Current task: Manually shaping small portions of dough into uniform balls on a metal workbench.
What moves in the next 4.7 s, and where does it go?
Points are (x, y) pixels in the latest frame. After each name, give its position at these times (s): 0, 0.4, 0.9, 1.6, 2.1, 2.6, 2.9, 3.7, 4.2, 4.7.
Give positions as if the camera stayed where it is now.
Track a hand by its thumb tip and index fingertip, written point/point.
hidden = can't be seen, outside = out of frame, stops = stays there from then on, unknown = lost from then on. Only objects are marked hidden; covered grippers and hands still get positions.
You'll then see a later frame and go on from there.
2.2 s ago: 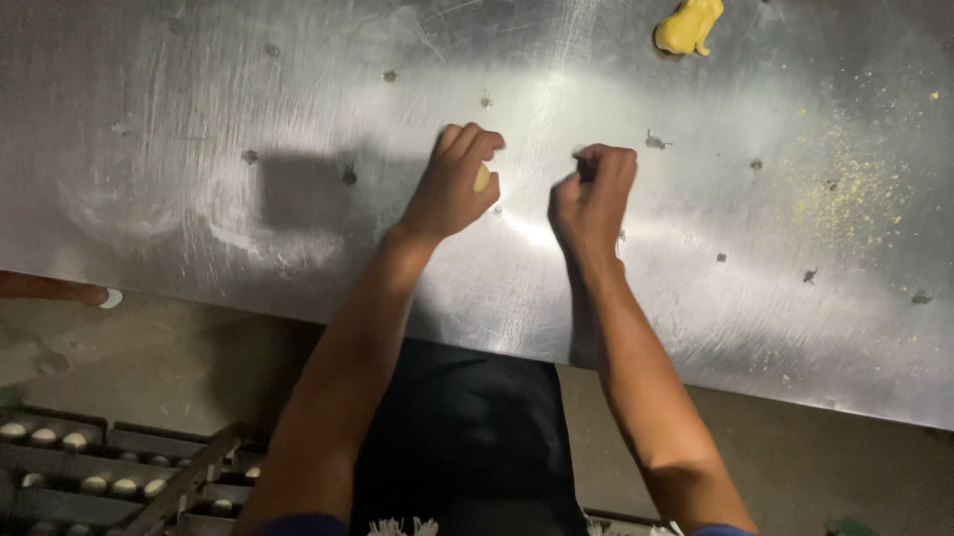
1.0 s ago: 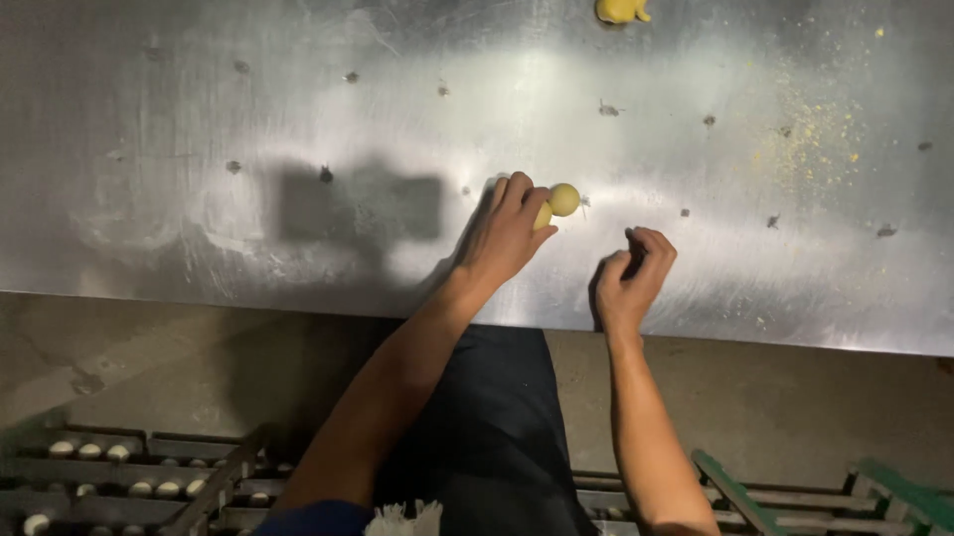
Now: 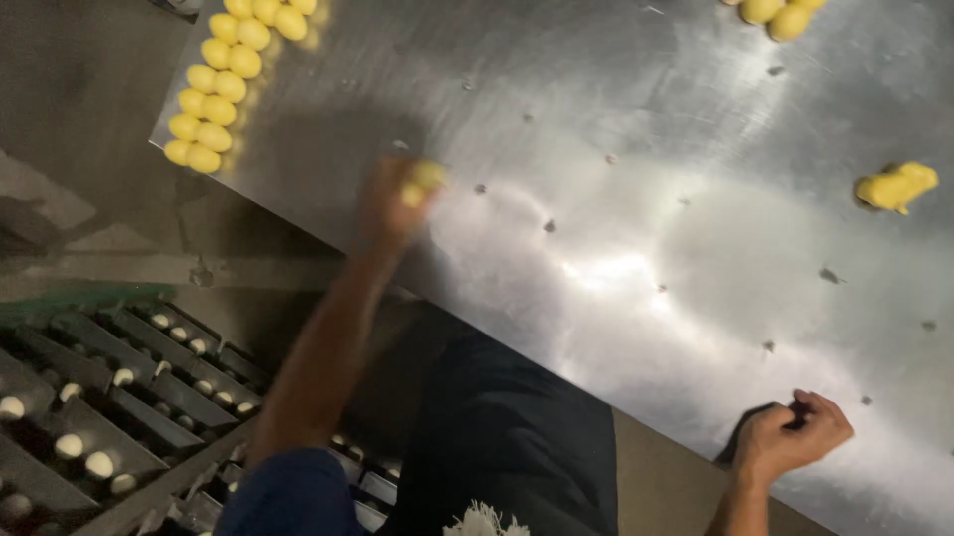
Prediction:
yellow dough ball: (413, 192) (352, 129) (247, 18) hidden hidden hidden hidden hidden hidden hidden
yellow dough ball: (428, 176) (272, 45) outside hidden hidden hidden hidden hidden hidden hidden
yellow dough portion: (894, 186) (894, 186) (894, 186) (898, 185) (743, 368) hidden hidden hidden hidden hidden
left hand: (438, 190)/(424, 165) (289, 56)/(257, 30) (266, 107)/(257, 48) (677, 402)/(677, 378) (719, 369)/(709, 342) (704, 200)/(693, 190) (652, 311)/(655, 296) (693, 283)/(700, 271) (650, 185)/(655, 175) (633, 271)/(645, 262)
right hand: (793, 414)/(792, 402) (756, 406)/(773, 390) (695, 512)/(719, 487) (895, 204)/outside (759, 377)/(755, 346) (778, 236)/(792, 229) (738, 332)/(742, 322) (708, 288)/(714, 282) (789, 293)/(800, 277) (745, 329)/(747, 319)

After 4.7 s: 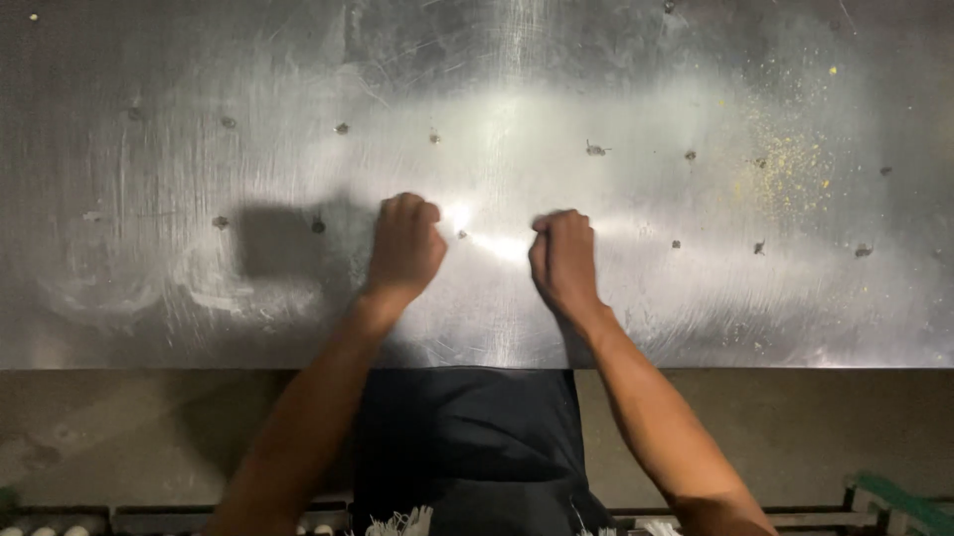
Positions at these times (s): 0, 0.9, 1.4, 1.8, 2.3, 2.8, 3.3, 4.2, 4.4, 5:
yellow dough portion: hidden hidden hidden hidden (559, 207) (566, 203) (568, 206) outside outside hidden
yellow dough portion: hidden (371, 206) (452, 168) (435, 183) (417, 200) (549, 224) (348, 223) outside hidden hidden
left hand: (428, 228)/(433, 215) (380, 206)/(375, 182) (462, 163)/(455, 127) (435, 200)/(440, 183) (438, 219)/(426, 176) (560, 240)/(552, 185) (585, 239)/(567, 187) outside (37, 137)/outside outside
right hand: (546, 234)/(540, 225) (586, 201)/(587, 186) (534, 179)/(542, 160) (541, 215)/(528, 192) (532, 204)/(551, 178) (619, 255)/(625, 241) (623, 260)/(619, 247) (607, 327)/(614, 308) (632, 379)/(642, 367) (510, 297)/(526, 278)

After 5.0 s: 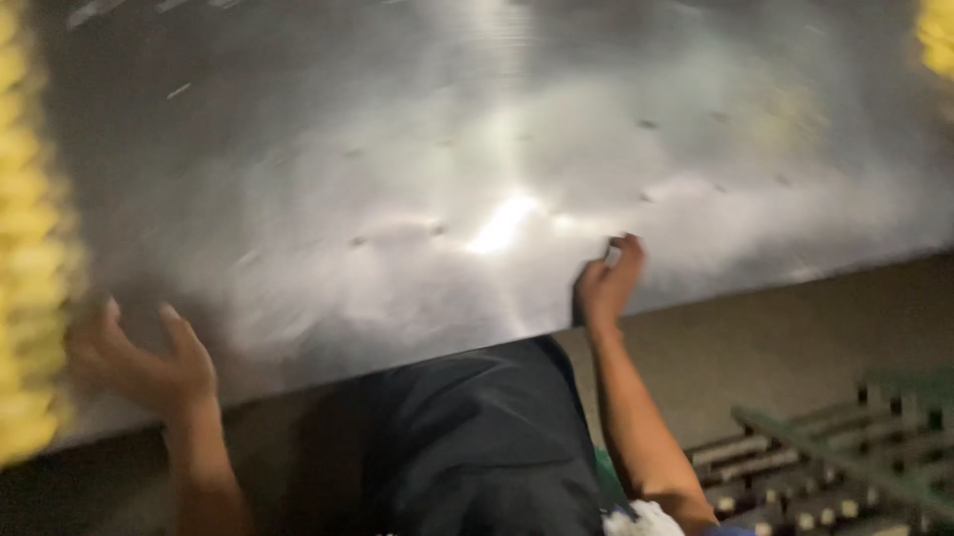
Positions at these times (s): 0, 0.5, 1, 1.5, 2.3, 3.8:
small clump of yellow dough pieces: hidden hidden hidden outside outside (593, 91)
left hand: (162, 323)/(114, 312) (651, 247)/(658, 217) (687, 246)/(680, 222) (662, 250)/(657, 228) (657, 257)/(650, 238) (704, 214)/(699, 192)
right hand: (604, 261)/(616, 242) (846, 256)/(882, 242) outside outside outside outside

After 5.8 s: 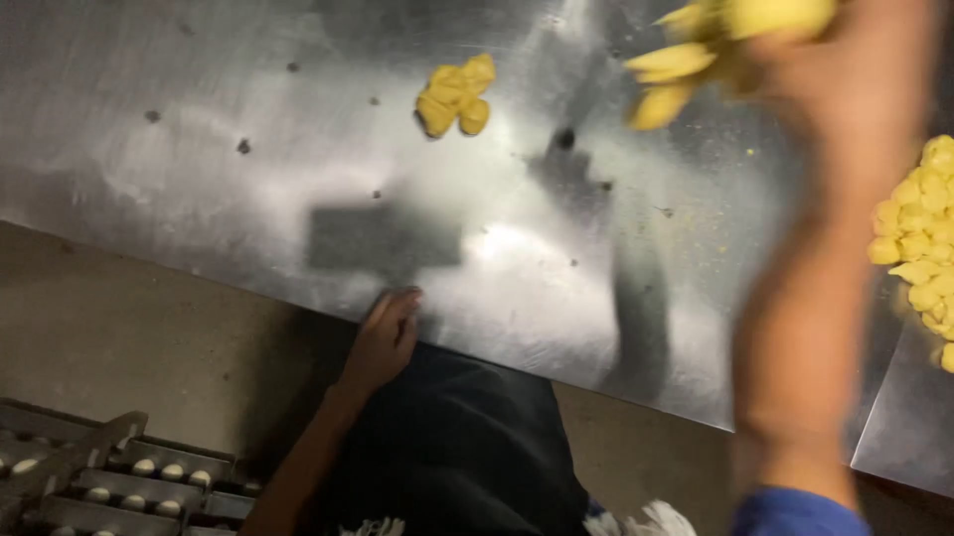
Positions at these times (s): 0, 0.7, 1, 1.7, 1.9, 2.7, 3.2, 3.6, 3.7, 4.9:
large clump of yellow dough pieces: (723, 37) (530, 71) (532, 84) stops
small yellow dough portion: hidden hidden (530, 20) (466, 255) (469, 266) hidden hidden hidden hidden (454, 319)
small yellow dough portion: hidden hidden hidden (422, 108) (409, 132) (332, 211) (290, 254) hidden hidden (355, 220)
left hand: (411, 318)/(419, 295) (291, 248)/(291, 215) (388, 178)/(376, 133) (439, 129)/(414, 92) (411, 141)/(399, 119) (388, 229)/(379, 222) (295, 249)/(295, 238) (397, 179)/(392, 168) (402, 192)/(397, 184) (419, 318)/(427, 307)
right hand: (680, 49)/outside (451, 96)/(416, 60) (508, 50)/(520, 35) (456, 264)/(470, 242) (462, 270)/(476, 252) (437, 254)/(442, 244) (476, 308)/(480, 299) (473, 219)/(475, 207) (463, 231)/(464, 217) (443, 297)/(442, 303)

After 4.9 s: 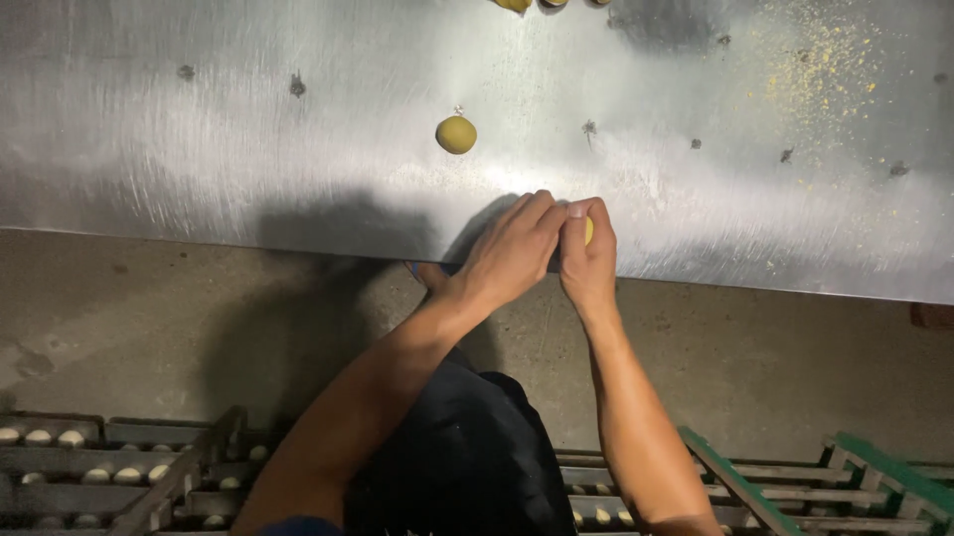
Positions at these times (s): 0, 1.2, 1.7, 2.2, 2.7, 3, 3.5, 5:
small yellow dough portion: (586, 229) (611, 195) (616, 188) hidden hidden hidden hidden hidden
small yellow dough portion: (456, 134) (461, 134) (471, 43) hidden hidden hidden hidden (392, 187)
left hand: (555, 233)/(561, 219) (472, 150)/(460, 106) (479, 55)/(467, 37) (503, 35)/(503, 19) (421, 191)/(424, 180) (367, 110)/(367, 93) (474, 176)/(480, 162) (395, 185)/(400, 162)
right hand: (571, 206)/(565, 216) (607, 171)/(605, 176) (608, 169)/(610, 175) (594, 126)/(597, 113) (590, 221)/(585, 220) (621, 152)/(624, 137) (536, 175)/(534, 157) (574, 188)/(574, 176)

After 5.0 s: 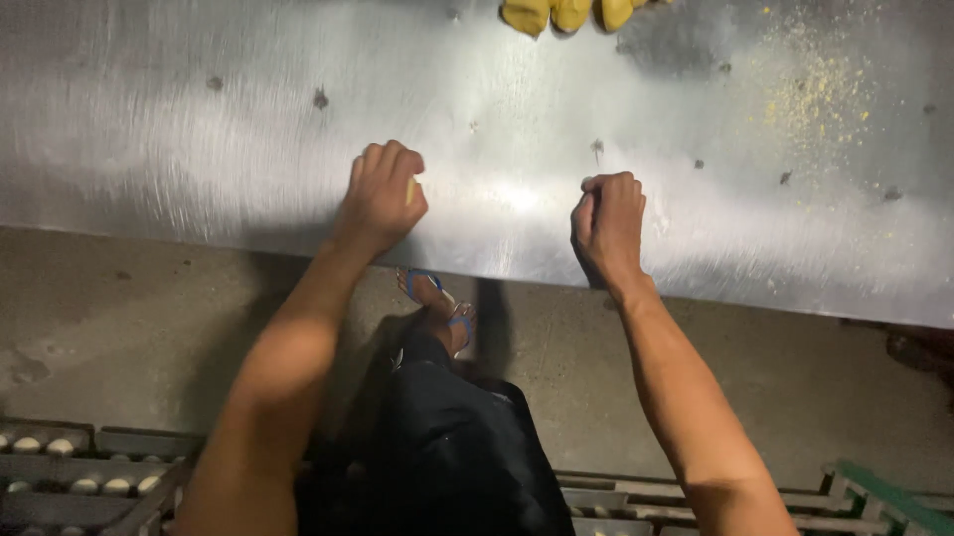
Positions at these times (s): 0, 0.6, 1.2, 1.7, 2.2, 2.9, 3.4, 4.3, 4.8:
small yellow dough portion: hidden hidden hidden (546, 134) (548, 136) (550, 140) (553, 153) outside outside
small yellow dough portion: (410, 191) (405, 160) (400, 131) (476, 147) (401, 136) (480, 150) (249, 158) outside outside
left hand: (411, 190)/(418, 168) (500, 97)/(497, 83) (407, 127)/(406, 105) (488, 149)/(491, 115) (414, 128)/(411, 98) (494, 171)/(490, 114) (560, 183)/(554, 134) outside outside
right hand: (585, 198)/(586, 186) (551, 119)/(557, 97) (602, 147)/(608, 129) (533, 128)/(545, 103) (580, 139)/(584, 119) (597, 187)/(624, 155) (607, 202)/(609, 175) (560, 208)/(564, 181) (546, 213)/(562, 186)

